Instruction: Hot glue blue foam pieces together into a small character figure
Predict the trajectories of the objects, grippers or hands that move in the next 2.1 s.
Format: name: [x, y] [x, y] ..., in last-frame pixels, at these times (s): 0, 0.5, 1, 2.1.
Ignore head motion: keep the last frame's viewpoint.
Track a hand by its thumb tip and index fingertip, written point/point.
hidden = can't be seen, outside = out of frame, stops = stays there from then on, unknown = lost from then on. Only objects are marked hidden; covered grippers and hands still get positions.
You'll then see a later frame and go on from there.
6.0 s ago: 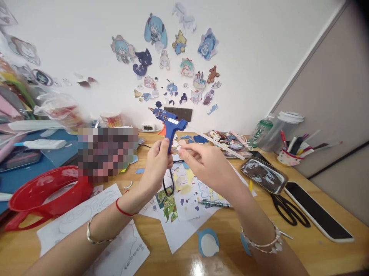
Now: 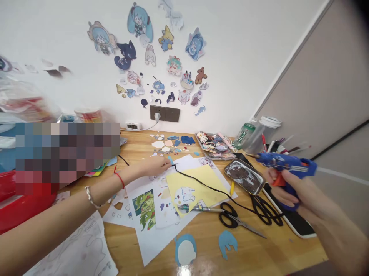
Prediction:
blue hot glue gun: [287, 169] [236, 169] [220, 197] [222, 209]
left hand: [173, 164]/[167, 169] [173, 170]/[178, 163] [174, 217]/[177, 223] [172, 232]/[168, 246]
right hand: [278, 169]/[274, 179] [233, 167]/[226, 175] [221, 196]/[220, 214] [221, 208]/[229, 230]

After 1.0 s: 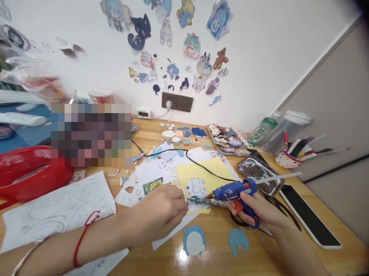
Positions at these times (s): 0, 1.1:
blue hot glue gun: [236, 194] [235, 206]
left hand: [186, 209]/[188, 215] [183, 222]/[178, 235]
right hand: [238, 192]/[234, 212] [236, 205]/[241, 228]

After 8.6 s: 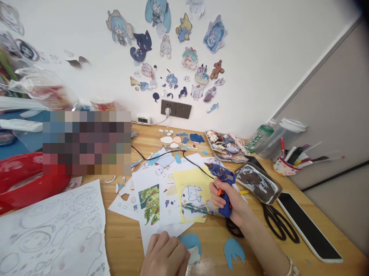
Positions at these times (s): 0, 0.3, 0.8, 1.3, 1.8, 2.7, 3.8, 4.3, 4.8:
blue hot glue gun: [222, 178] [221, 181] [218, 181] [218, 182] [218, 181] [219, 188] [229, 181] [232, 178] [237, 177]
left hand: [181, 247]/[179, 262] [182, 248]/[180, 266] [184, 250]/[191, 238] [190, 255]/[192, 237] [190, 259]/[192, 235] [187, 260]/[194, 228] [180, 192]/[177, 165] [192, 210]/[191, 189] unknown
right hand: [215, 181]/[218, 190] [212, 184]/[217, 192] [210, 185]/[213, 191] [210, 188]/[213, 193] [211, 188]/[214, 194] [209, 198]/[217, 201] [213, 189]/[217, 189] [219, 193]/[219, 182] [220, 191]/[222, 181]

